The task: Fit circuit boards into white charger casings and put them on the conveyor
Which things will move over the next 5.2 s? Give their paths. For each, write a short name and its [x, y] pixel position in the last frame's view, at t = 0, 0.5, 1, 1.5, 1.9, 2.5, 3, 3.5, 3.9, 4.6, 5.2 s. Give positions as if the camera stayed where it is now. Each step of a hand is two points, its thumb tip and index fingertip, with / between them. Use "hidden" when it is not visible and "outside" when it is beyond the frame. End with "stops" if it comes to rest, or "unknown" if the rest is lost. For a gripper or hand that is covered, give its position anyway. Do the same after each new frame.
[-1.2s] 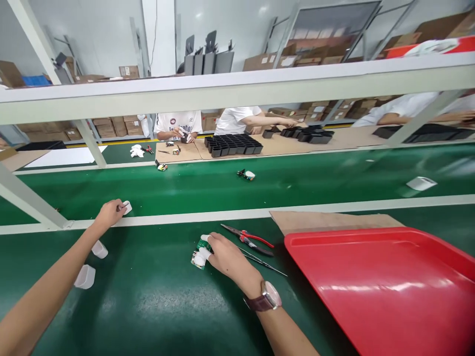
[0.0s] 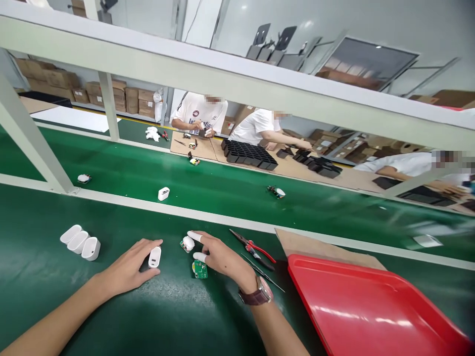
white charger casing: [154, 257] [156, 258] [150, 261] [155, 265] stops
circuit board with white top: [187, 243] [170, 255] [171, 258] [164, 265] [162, 265] [160, 267] [161, 266] stops
left hand: [155, 268]/[163, 242] [156, 270]/[162, 238] [156, 276]/[161, 255] [163, 272]/[165, 253] [163, 274]/[167, 255] [163, 278]/[169, 261] [162, 276]/[169, 257] [162, 272]/[168, 255] [161, 274]/[165, 254] [163, 278]/[166, 252] [164, 278]/[166, 254]
right hand: [197, 251]/[184, 237] [174, 262]/[168, 244] [175, 268]/[171, 246] [177, 276]/[168, 253] [174, 276]/[165, 252] [164, 277]/[156, 261] [166, 278]/[161, 258] [172, 272]/[165, 260] [174, 275]/[166, 255] [175, 274]/[167, 261] [175, 274]/[167, 262]

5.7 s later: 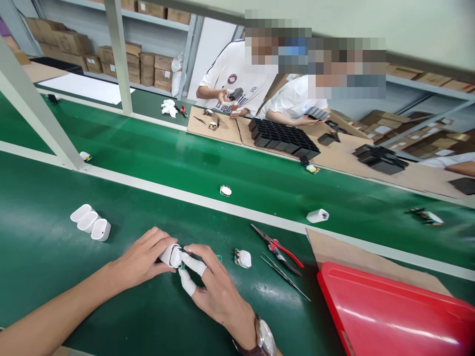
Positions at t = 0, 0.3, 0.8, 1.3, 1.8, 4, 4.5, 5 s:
white charger casing: [169, 255] [169, 258] [163, 251] [164, 250] [179, 263] [305, 215] stops
white charger casing: [100, 229] [100, 229] [100, 229] [100, 229] [100, 229] hidden [165, 243] [165, 243]
circuit board with white top: [177, 257] [177, 259] [165, 245] [167, 245] hidden hidden hidden hidden
circuit board with white top: [226, 191] [226, 191] [204, 213] [184, 235] hidden [217, 262] [211, 262] [222, 271]
circuit board with white top: [85, 156] [85, 156] [85, 156] [85, 156] [85, 156] [85, 156] [190, 184] [156, 212]
left hand: [175, 266]/[178, 244] [176, 267]/[180, 247] [165, 257]/[170, 240] [163, 252]/[164, 257] [168, 257]/[171, 262] unknown
right hand: [188, 269]/[180, 256] [184, 270]/[175, 257] [229, 206]/[233, 195] [193, 237]/[187, 232] [176, 260]/[167, 251] [191, 260]/[196, 244] [197, 263]/[195, 248] [203, 257]/[198, 247]

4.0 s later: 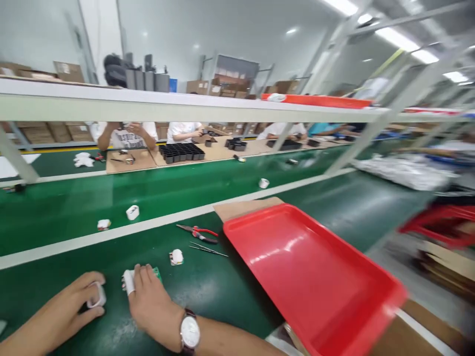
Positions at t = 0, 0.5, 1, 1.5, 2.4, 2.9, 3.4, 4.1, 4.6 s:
white charger casing: hidden [94, 301] [94, 301] [98, 314] [106, 318] [106, 321] [97, 321] [101, 323] [101, 326]
circuit board with white top: [128, 282] [124, 286] [114, 287] [66, 306] [70, 311] [56, 321] [44, 325] [35, 334] [30, 336]
circuit board with white top: [104, 224] [109, 226] [80, 273] stops
right hand: [130, 298]/[131, 278] [138, 297]/[132, 283] [132, 286]/[124, 281] [118, 308]/[104, 295] [106, 335]/[100, 316] [116, 321]/[99, 311] [120, 321]/[101, 315] [117, 325]/[94, 323] [110, 332]/[89, 327]

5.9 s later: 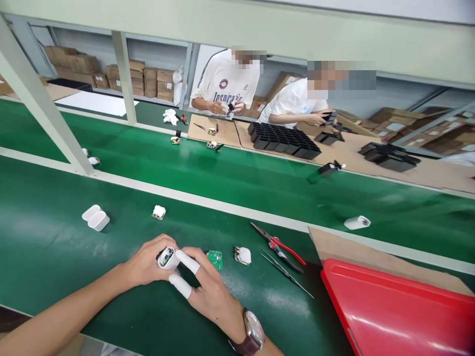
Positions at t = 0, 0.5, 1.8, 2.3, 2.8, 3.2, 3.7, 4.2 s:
white charger casing: [167, 258] [151, 231] [159, 251] [161, 254] [174, 260] [175, 264] [175, 264] [178, 269]
circuit board with white top: [166, 257] hidden [161, 249] [163, 252] [211, 214] [211, 214] [226, 230] [234, 228]
circuit board with white top: [94, 160] [94, 160] [94, 160] [94, 160] [94, 160] [165, 174] [194, 197] [199, 229]
metal tweezers: [286, 274] [286, 274] [174, 262] [171, 255] [266, 252] [291, 276] stops
left hand: [180, 272]/[178, 254] [142, 207]/[163, 230] [176, 262]/[172, 233] [175, 260]/[166, 228] [180, 273]/[187, 250] [164, 181]/[160, 163] [194, 203]/[190, 201] [171, 279]/[192, 257]
right hand: [177, 275]/[176, 251] [246, 239]/[242, 227] [188, 273]/[178, 271] [183, 275]/[173, 261] [283, 261]/[272, 252] [238, 241]/[236, 224] [223, 225]/[217, 224] [225, 238]/[224, 233]

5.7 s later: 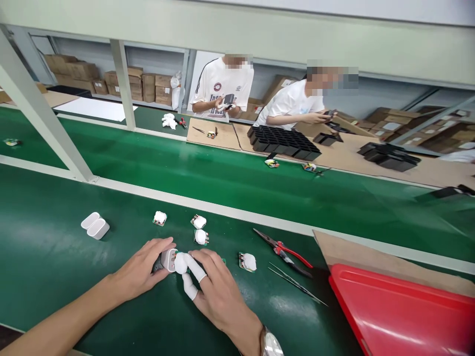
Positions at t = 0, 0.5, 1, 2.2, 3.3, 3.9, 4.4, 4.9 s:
white charger casing: [167, 260] [168, 262] [170, 267] [192, 182] [234, 192] stops
white charger casing: [98, 228] [98, 228] [98, 228] [98, 228] [148, 246] [175, 255] [173, 265] [175, 265]
circuit board with white top: [220, 266] [220, 266] [220, 266] [211, 268] [195, 278] [195, 265] [185, 268] [185, 266]
left hand: [166, 267]/[173, 239] [168, 269]/[176, 244] [164, 275]/[173, 261] [174, 186]/[173, 181] [147, 254]/[149, 234] [178, 268]/[181, 239] [182, 273]/[184, 251] [185, 278]/[184, 255]
right hand: [192, 274]/[183, 261] [191, 277]/[183, 276] [184, 275]/[174, 265] [215, 269]/[213, 268] [208, 285]/[196, 260] [206, 273]/[199, 260] [198, 277]/[192, 262] [197, 279]/[190, 269]

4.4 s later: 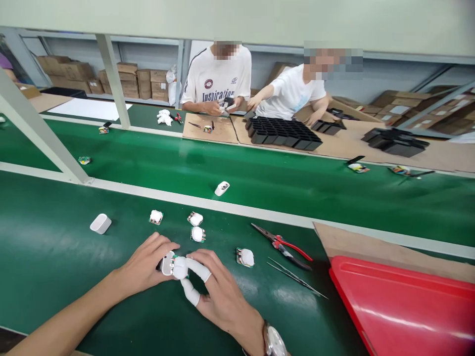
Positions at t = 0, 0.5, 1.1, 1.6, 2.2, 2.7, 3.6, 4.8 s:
white charger casing: [168, 264] [169, 264] [171, 264] [172, 267] [173, 272] [173, 270] [179, 267] [210, 180]
circuit board with white top: [197, 233] [197, 233] [197, 233] [197, 233] [197, 233] [197, 233] [196, 233] [195, 243]
left hand: [178, 271]/[179, 250] [181, 276]/[179, 254] [181, 274]/[181, 254] [181, 278]/[182, 255] [181, 283]/[181, 269] [174, 279]/[175, 275] [173, 266]/[172, 274] [202, 182]/[199, 181]
right hand: [192, 275]/[185, 261] [191, 277]/[184, 268] [192, 278]/[186, 274] [186, 279]/[183, 270] [176, 282]/[170, 269] [180, 281]/[171, 271] [206, 250]/[197, 233] [210, 258]/[210, 258]

